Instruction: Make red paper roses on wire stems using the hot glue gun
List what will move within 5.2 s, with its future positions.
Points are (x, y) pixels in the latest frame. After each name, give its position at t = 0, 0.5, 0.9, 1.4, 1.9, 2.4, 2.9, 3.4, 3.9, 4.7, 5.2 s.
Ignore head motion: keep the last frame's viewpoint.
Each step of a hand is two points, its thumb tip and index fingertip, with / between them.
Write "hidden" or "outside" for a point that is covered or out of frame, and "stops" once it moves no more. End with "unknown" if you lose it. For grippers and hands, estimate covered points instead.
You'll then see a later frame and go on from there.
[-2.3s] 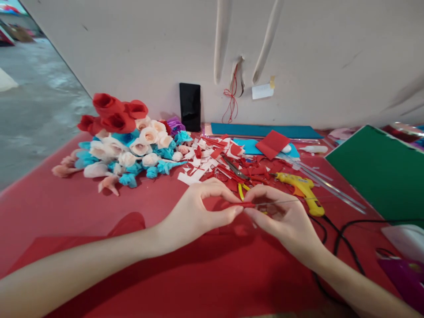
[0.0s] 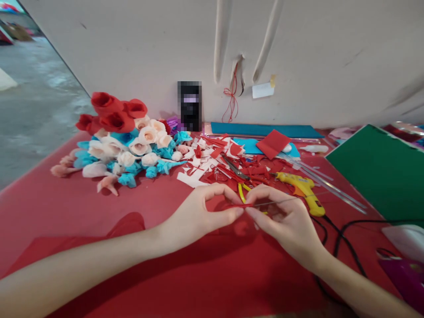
red paper rosebud on wire stem: (241, 206) (246, 193) (245, 193) (239, 205) (239, 205) (240, 205) (239, 204) (241, 205) (240, 205) (240, 202) (234, 195)
left hand: (240, 208)/(238, 209) (234, 193)/(236, 201) (243, 200)/(244, 193) (240, 210)/(242, 207) (240, 208)/(243, 207) (237, 207)/(235, 209) (234, 208)/(233, 209) (237, 209)/(236, 209) (236, 208)/(236, 208) (235, 205)/(233, 206) (233, 198)/(229, 199)
right hand: (246, 207)/(249, 208) (253, 191)/(253, 191) (251, 190)/(251, 191) (245, 206)/(249, 205) (248, 208)/(252, 207) (247, 208)/(251, 207) (245, 207)/(247, 206) (245, 206)/(248, 207) (247, 207)/(249, 207) (247, 204)/(248, 202) (304, 194)/(305, 188)

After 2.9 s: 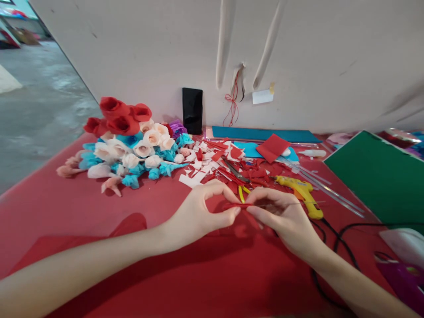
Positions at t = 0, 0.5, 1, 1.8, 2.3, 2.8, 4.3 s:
red paper rosebud on wire stem: (240, 205) (241, 206) (241, 206) (241, 203) (235, 197) (234, 192) (233, 187)
yellow hot glue gun: (301, 190) (301, 190) (301, 190) (301, 190) (301, 189) (304, 189) (317, 182)
left hand: (235, 208)/(234, 210) (238, 209)/(237, 210) (237, 209)/(237, 209) (236, 206)/(234, 207) (234, 199)/(230, 201) (231, 194)/(228, 196) (229, 190)/(225, 192)
right hand: (246, 207)/(247, 207) (245, 207)/(248, 207) (247, 208)/(250, 208) (248, 205)/(248, 203) (302, 197)/(304, 191) (311, 192)/(309, 190) (322, 201)/(322, 188)

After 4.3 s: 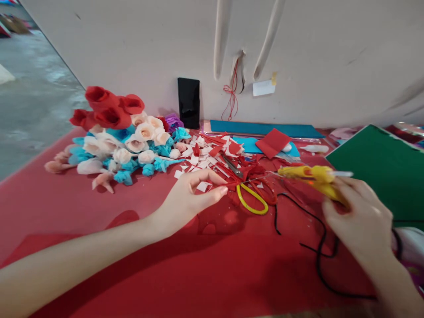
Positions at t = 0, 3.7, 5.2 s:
red paper rosebud on wire stem: (229, 185) (225, 204) (221, 202)
yellow hot glue gun: (319, 179) hidden (336, 176)
left hand: (224, 187)/(221, 190) (229, 204)/(233, 205) (223, 203)/(221, 206)

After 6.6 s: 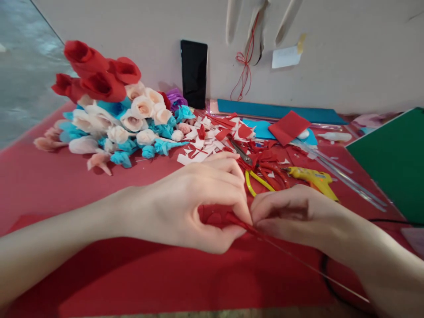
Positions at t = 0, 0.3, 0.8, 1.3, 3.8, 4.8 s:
red paper rosebud on wire stem: (233, 220) (229, 220) (230, 224) (231, 225) (275, 169) (258, 193)
left hand: (237, 219)/(243, 233) (237, 219)/(243, 234) (230, 225)/(243, 239) (228, 228)/(237, 240) unknown
right hand: (254, 225)/(255, 236) (252, 231)/(256, 238) (249, 236)/(252, 243) (251, 237)/(250, 246) (281, 175)/(287, 195) (263, 203)/(263, 219)

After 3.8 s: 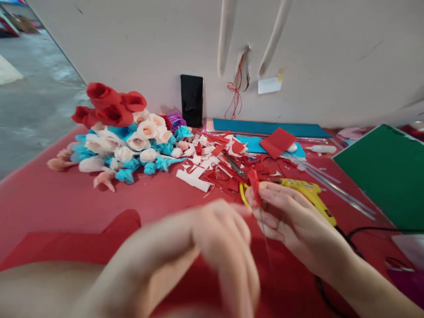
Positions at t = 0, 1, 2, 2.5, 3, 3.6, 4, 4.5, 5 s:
red paper rosebud on wire stem: (254, 184) (242, 204) (242, 205) (241, 205) (240, 204) (240, 204) (238, 200) stops
left hand: (234, 265)/(233, 273) (243, 210)/(244, 214) (242, 209)/(238, 214) (240, 209)/(236, 214) (239, 207)/(234, 212) (239, 209)/(232, 215) (238, 204)/(226, 212) (239, 205)/(226, 213) (239, 203)/(225, 209)
right hand: (258, 188)/(266, 205) (246, 212)/(248, 226) (244, 216)/(243, 223) (240, 216)/(241, 223) (240, 219)/(240, 226) (240, 213)/(238, 221) (254, 211)/(256, 210) (251, 215)/(247, 217) (271, 212)/(271, 221)

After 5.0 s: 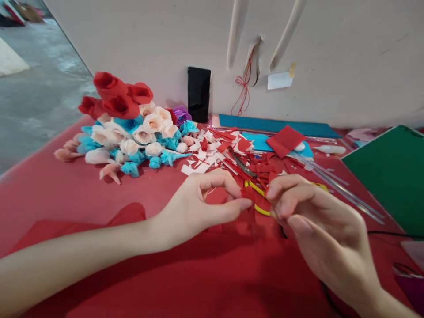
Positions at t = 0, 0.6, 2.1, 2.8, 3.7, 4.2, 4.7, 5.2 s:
right hand: (288, 213)/(287, 222) (277, 201)/(269, 213) (275, 217)/(278, 224) (279, 209)/(269, 219) (265, 216)/(270, 216) (289, 201)/(277, 197) (285, 195)/(286, 188) (288, 191)/(289, 202)

